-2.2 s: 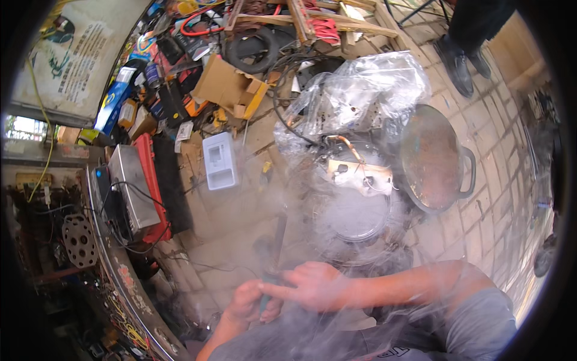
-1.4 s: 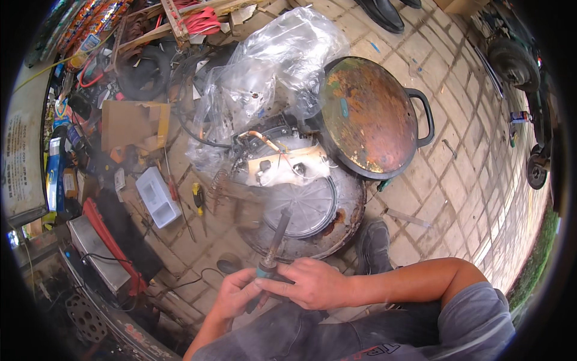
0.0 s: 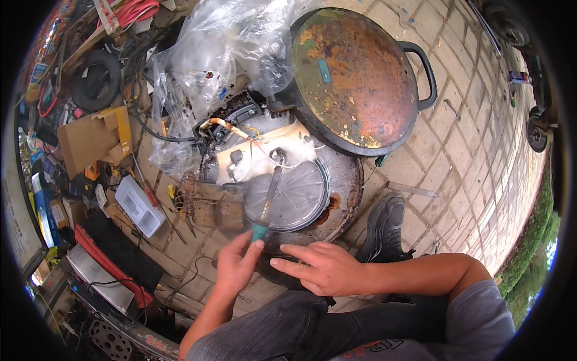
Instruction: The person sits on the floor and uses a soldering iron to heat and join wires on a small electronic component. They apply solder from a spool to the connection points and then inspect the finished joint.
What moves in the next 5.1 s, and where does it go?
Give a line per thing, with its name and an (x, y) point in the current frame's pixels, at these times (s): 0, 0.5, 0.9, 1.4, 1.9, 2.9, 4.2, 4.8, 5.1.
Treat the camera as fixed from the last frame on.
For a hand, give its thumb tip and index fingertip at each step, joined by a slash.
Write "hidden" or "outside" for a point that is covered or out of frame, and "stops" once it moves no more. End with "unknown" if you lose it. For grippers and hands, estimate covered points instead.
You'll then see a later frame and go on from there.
soldering iron with teal handle: (261, 224) (262, 219) (263, 218) (262, 219) (263, 220) (261, 242) (264, 221) (260, 219) (260, 219)
left hand: (261, 241)/(262, 233) (262, 239)/(260, 228) (262, 237)/(260, 227) (263, 238)/(260, 228) (263, 238)/(262, 228) (259, 262)/(260, 251) (262, 242)/(261, 233) (259, 240)/(251, 227) (258, 240)/(250, 227)
right hand: (301, 276)/(273, 262) (299, 276)/(272, 261) (299, 277)/(271, 261) (298, 277)/(271, 262) (298, 277)/(271, 262) (303, 153)/(313, 142) (296, 165)/(302, 167) (295, 167)/(298, 165) (295, 170)/(300, 162)

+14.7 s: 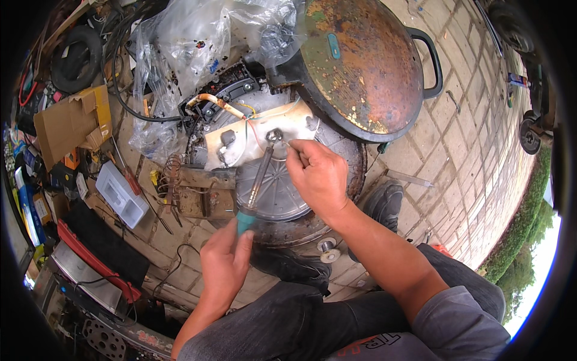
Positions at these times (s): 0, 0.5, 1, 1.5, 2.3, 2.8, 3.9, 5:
soldering iron with teal handle: (247, 209) (247, 209) (247, 212) (247, 222) (209, 245) (197, 250) (245, 246) (232, 280)
right hand: (292, 152)/(294, 148) (292, 152)/(295, 145) (292, 153)/(298, 145) (291, 182)/(298, 178) (283, 253)/(283, 244) (276, 206)/(266, 196) (304, 228)/(315, 221) (408, 182)/(415, 172)

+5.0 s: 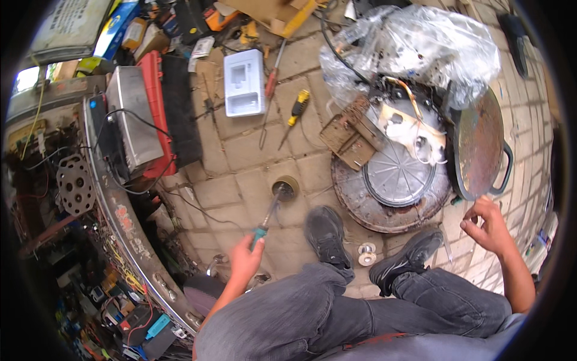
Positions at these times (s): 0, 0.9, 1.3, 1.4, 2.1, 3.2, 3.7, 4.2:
soldering iron with teal handle: (263, 227) (259, 234) (259, 226) (261, 225) (261, 227) (261, 224) (259, 227) (258, 199)
left hand: (261, 241)/(256, 238) (260, 244)/(258, 242) (256, 239)/(253, 239) (257, 239)/(253, 238) (259, 239)/(256, 240) (257, 237)/(256, 241) (258, 239)/(257, 239) (266, 210)/(267, 211)
right hand: (464, 226)/(471, 223) (453, 236)/(458, 228) (452, 241)/(457, 232) stops

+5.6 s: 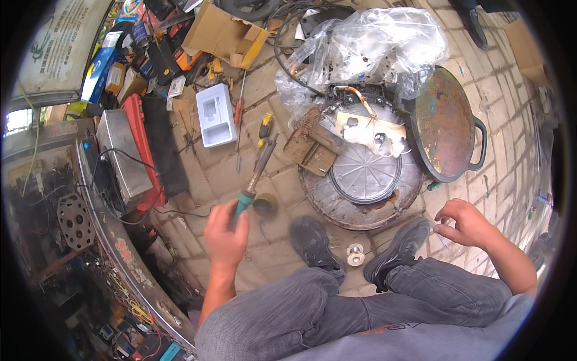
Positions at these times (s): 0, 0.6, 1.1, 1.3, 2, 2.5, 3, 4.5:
soldering iron with teal handle: (249, 191) (267, 164) (275, 153) (271, 152) (287, 152) stops
left hand: (244, 214)/(237, 202) (252, 189)/(248, 172) (259, 180)/(257, 158) (254, 186)/(248, 162) (346, 257)/(349, 243) (376, 151)/(373, 150) (385, 154)/(383, 149) (372, 155)/(396, 167)
right hand: (436, 232)/(440, 222) (439, 240)/(443, 231) (439, 248)/(442, 240) (438, 249)/(441, 241) (424, 192)/(427, 193) (381, 153)/(390, 154) (390, 161)/(391, 156) (409, 204)/(402, 200)

